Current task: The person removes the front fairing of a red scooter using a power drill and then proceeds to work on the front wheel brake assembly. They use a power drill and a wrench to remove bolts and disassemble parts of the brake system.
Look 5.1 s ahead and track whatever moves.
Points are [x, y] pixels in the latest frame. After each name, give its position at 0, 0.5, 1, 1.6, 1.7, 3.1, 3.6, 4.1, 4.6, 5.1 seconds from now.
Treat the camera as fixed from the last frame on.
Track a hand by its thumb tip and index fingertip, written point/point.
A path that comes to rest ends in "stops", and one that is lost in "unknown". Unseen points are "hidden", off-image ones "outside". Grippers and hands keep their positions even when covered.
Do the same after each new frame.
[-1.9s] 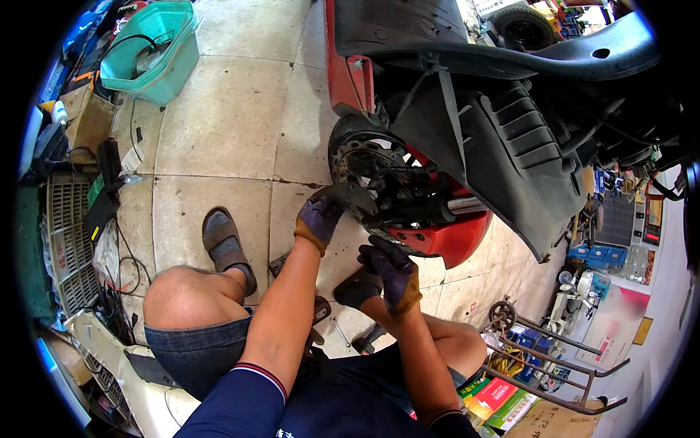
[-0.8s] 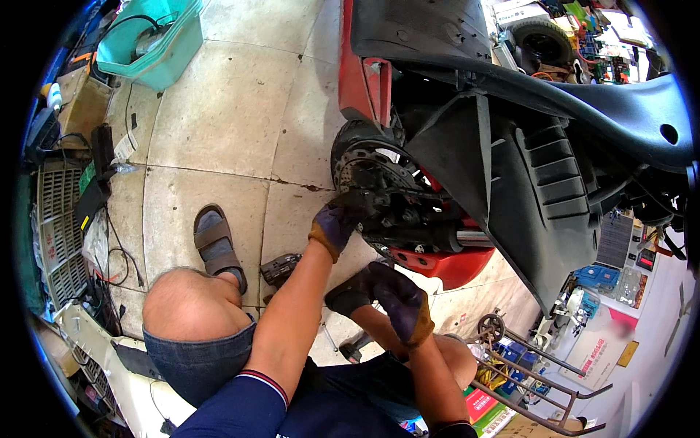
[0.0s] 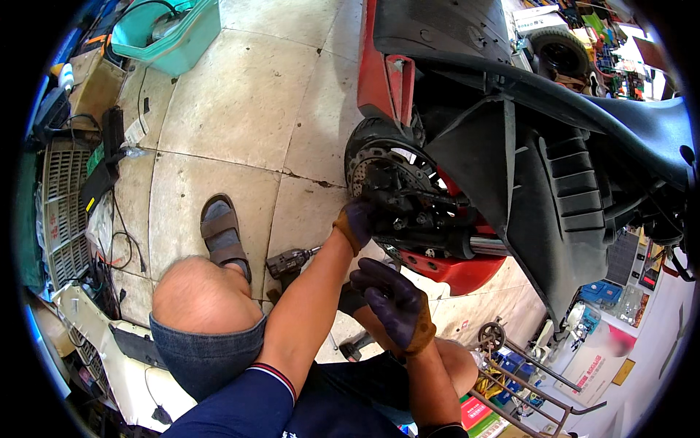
dark curved brake pad: [382, 269] [385, 269] [381, 269] [374, 273] [376, 273] [364, 273] [369, 265] [388, 257] [385, 256] [383, 241]
left hand: [378, 204]/[385, 195] [380, 196]/[387, 184] [375, 197]/[379, 188] [374, 205]/[378, 192] [375, 203]/[379, 191] [376, 204]/[384, 195] [379, 209]/[387, 199] [379, 219]/[389, 210] [382, 214]/[388, 199] [356, 210]/[355, 202]
right hand: [370, 295]/[368, 264] [373, 295]/[372, 263] [369, 293]/[369, 263] [363, 298]/[363, 265] [365, 299]/[365, 266] [356, 287]/[350, 272] [364, 280]/[355, 265] [376, 271]/[376, 251] [372, 272]/[372, 251] [393, 244]/[375, 238]

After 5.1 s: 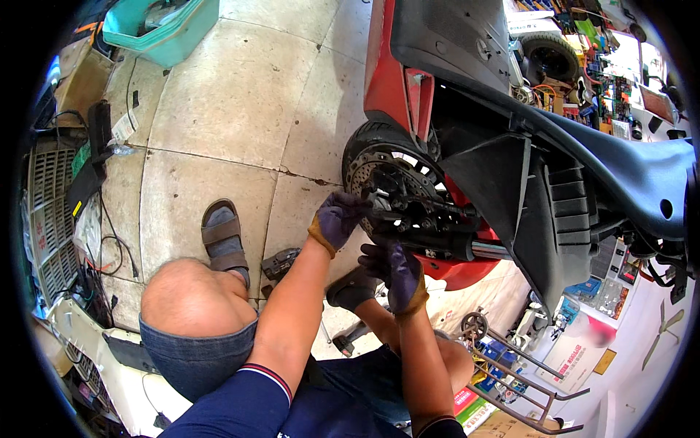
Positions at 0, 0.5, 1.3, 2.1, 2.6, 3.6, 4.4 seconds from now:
dark curved brake pad: [385, 242] [370, 222] [382, 253] [381, 219] [371, 209] [360, 198] [356, 196]
left hand: [353, 209]/[352, 201] [339, 216]/[337, 206] [350, 224]/[368, 223] [352, 199]/[359, 189] [346, 196]/[352, 187] [347, 187]/[353, 181] [341, 189]/[345, 178]
right hand: [396, 245]/[376, 239] [380, 228]/[365, 223] [384, 275]/[378, 261] [386, 241]/[381, 230] [351, 284]/[350, 265] [343, 292]/[343, 265] [373, 279]/[371, 258]

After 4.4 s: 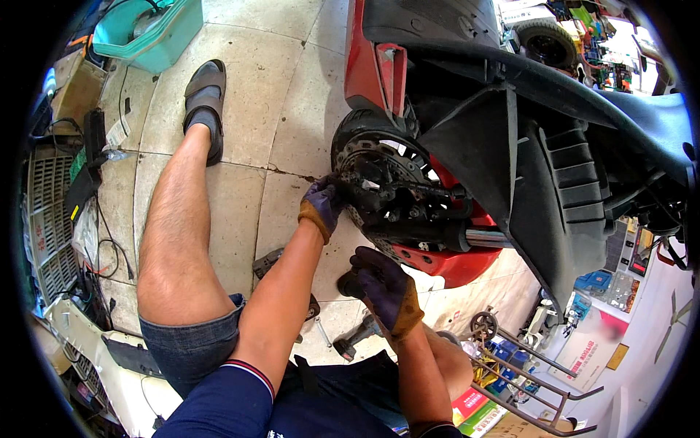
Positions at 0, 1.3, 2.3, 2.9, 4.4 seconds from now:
left hand: [333, 185]/[337, 173] [362, 185]/[365, 172] [365, 188]/[371, 176] [366, 186]/[371, 173] [363, 189]/[365, 176]

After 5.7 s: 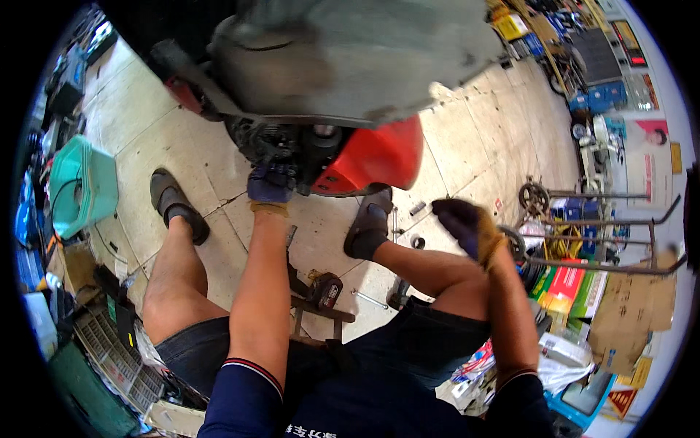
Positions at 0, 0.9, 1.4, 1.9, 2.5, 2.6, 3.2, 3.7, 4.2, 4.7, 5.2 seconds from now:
grey-blue cordless drill: [399, 291] [399, 291] [399, 291] [399, 291] [399, 291] [399, 291] [399, 291] [406, 272] [404, 289] stops
left hand: [271, 157]/[280, 145] [277, 170]/[270, 146] [283, 145]/[294, 129] [291, 155]/[292, 142] [273, 155]/[283, 140] [267, 157]/[279, 140] [225, 151]/[239, 142] [230, 150]/[250, 144] [239, 156]/[256, 144] [269, 156]/[278, 145] [281, 159]/[290, 146]
right hand: [449, 219]/[442, 211] [425, 255]/[423, 256] [452, 209]/[445, 207] [351, 278]/[345, 269] [376, 258]/[373, 252] [388, 257]/[382, 249] [464, 286]/[463, 282] [403, 278]/[408, 284] [415, 262]/[416, 265] [445, 272]/[446, 274] [511, 225]/[512, 220]

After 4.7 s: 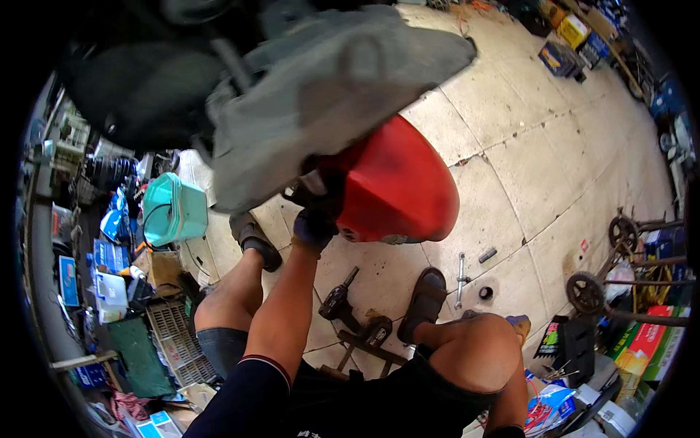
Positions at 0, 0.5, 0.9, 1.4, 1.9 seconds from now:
small metal bolt: hidden hidden [323, 253] [326, 229] [333, 244]
left hand: [321, 204]/[331, 193] [334, 206]/[342, 194] [336, 210]/[342, 197] [357, 216]/[360, 205] [353, 208]/[362, 196]
right hand: [510, 322]/[510, 324] [534, 281]/[537, 273] [326, 270]/[325, 252] [328, 230]/[326, 236] [337, 242]/[335, 237]

